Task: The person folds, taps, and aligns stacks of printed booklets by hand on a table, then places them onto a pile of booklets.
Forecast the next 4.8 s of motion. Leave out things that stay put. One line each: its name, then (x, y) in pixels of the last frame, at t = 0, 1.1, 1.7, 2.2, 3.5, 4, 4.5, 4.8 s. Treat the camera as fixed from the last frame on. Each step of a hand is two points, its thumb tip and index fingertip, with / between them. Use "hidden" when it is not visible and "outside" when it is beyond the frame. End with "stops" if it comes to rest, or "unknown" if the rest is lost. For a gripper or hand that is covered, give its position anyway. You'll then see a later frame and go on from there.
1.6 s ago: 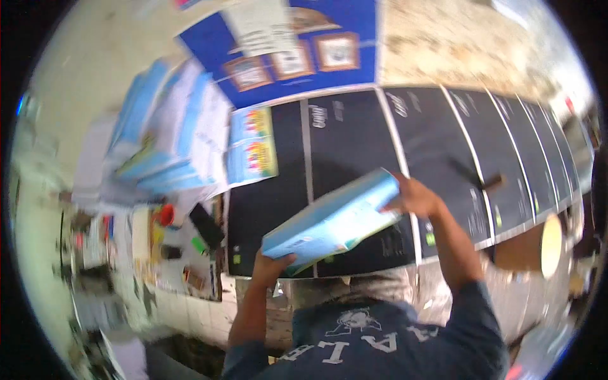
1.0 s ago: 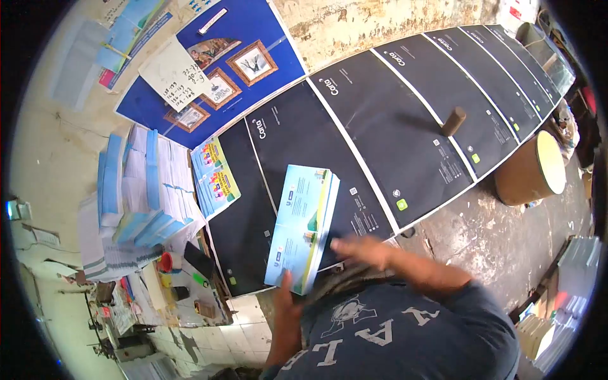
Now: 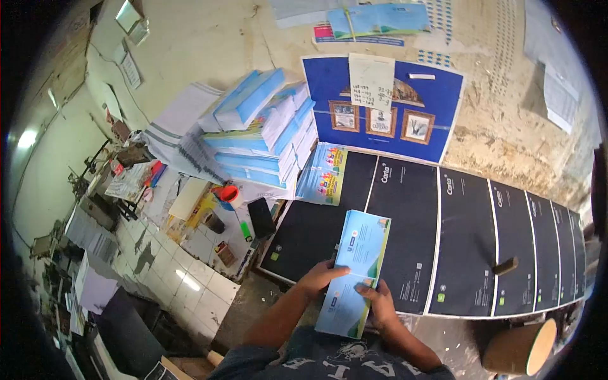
stack of light blue printed booklets: (353, 274) (361, 228) (365, 224) (362, 223) (390, 254) (357, 259) (361, 266) (361, 265)
left hand: (347, 268)/(351, 267) (355, 261)/(357, 246) (355, 263)/(358, 248) (354, 259)/(355, 236) (359, 247)/(362, 250) (350, 244)/(361, 251) stops
right hand: (360, 288)/(365, 279) (378, 266)/(395, 243) (376, 256)/(394, 230) (371, 259)/(378, 235) (427, 224)/(440, 225) (366, 293)/(362, 292) (370, 292)/(369, 290) (370, 292)/(366, 288)

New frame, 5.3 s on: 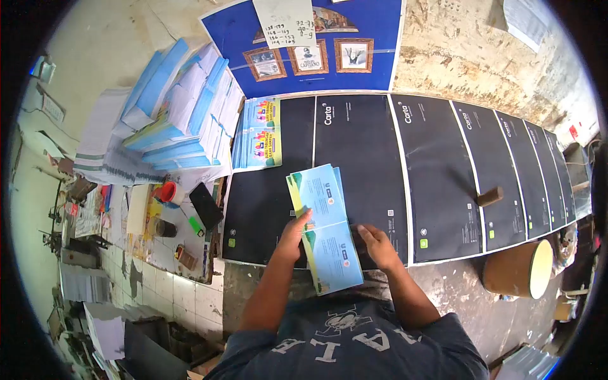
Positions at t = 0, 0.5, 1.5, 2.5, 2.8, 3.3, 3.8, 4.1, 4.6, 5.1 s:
stack of light blue printed booklets: (326, 228) (327, 229) (324, 222) (324, 219) (331, 222) (320, 223) (338, 222) (327, 218) (325, 218) (321, 223)
left hand: (309, 211)/(315, 212) (307, 209)/(315, 215) (294, 210)/(312, 216) (291, 213)/(314, 220) (297, 211)/(313, 216) (316, 216)/(313, 211) (338, 240)/(344, 205) (337, 241)/(337, 193) (337, 231)/(332, 199) (270, 249)/(263, 209)
right hand: (354, 230)/(352, 232) (392, 218)/(391, 217) (342, 236)/(349, 217) (342, 237)/(341, 211) (368, 225)/(367, 191) (326, 249)/(328, 226) (391, 239)/(401, 206) (364, 242)/(364, 195) (368, 241)/(388, 190) (368, 236)/(375, 208)

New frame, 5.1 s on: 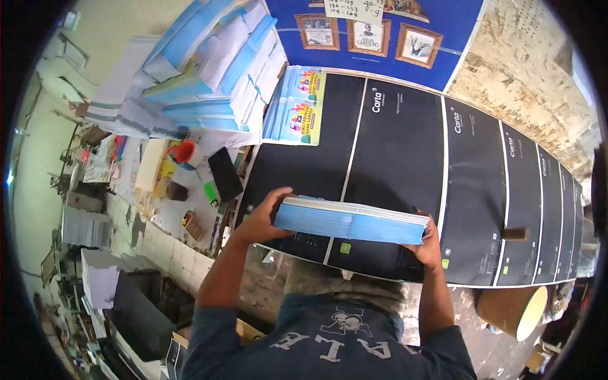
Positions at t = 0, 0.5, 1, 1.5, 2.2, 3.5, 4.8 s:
stack of light blue printed booklets: (351, 221) (357, 216) (353, 228) (357, 219) (339, 229) (213, 2) (213, 30)
left hand: (291, 239)/(292, 193) (304, 227)/(289, 199) (308, 243)/(284, 199) (303, 231)/(300, 209) (314, 269)/(315, 257) (100, 89)/(118, 88) (125, 76)/(145, 80)
right hand: (395, 245)/(409, 216) (399, 239)/(421, 213) (396, 254)/(418, 213) (404, 237)/(417, 219) (402, 226)/(399, 221) outside outside/(214, 11)

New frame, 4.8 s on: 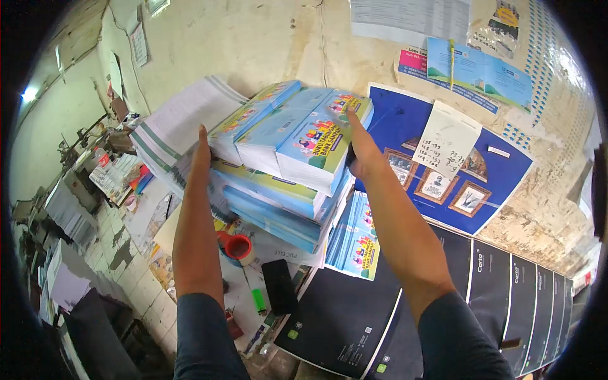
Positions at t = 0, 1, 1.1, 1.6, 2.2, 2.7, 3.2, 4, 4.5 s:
left hand: (200, 126)/(214, 140) (187, 127)/(201, 132) (183, 126)/(196, 129) (153, 161)/(157, 154) (352, 363)/(343, 344) (360, 360)/(354, 344) stops
right hand: (351, 107)/(334, 119) (374, 115)/(358, 120) (376, 120)/(361, 124) (395, 175)/(379, 175) (413, 350)/(428, 329) (429, 345)/(440, 331) (435, 342)/(442, 331) (435, 342)/(442, 332) unknown

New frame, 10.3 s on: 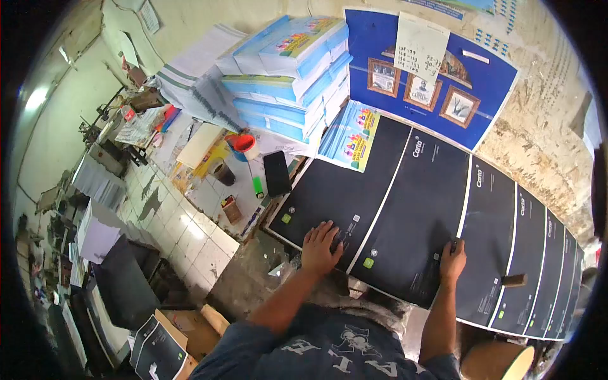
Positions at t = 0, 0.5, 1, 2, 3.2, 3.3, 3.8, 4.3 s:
left hand: (340, 244)/(335, 228) (308, 144)/(294, 126) (310, 156)/(307, 153) (331, 158)/(323, 159) (330, 134)/(326, 114) (326, 135)/(325, 115) (346, 149)/(344, 140) (332, 195)/(326, 181)

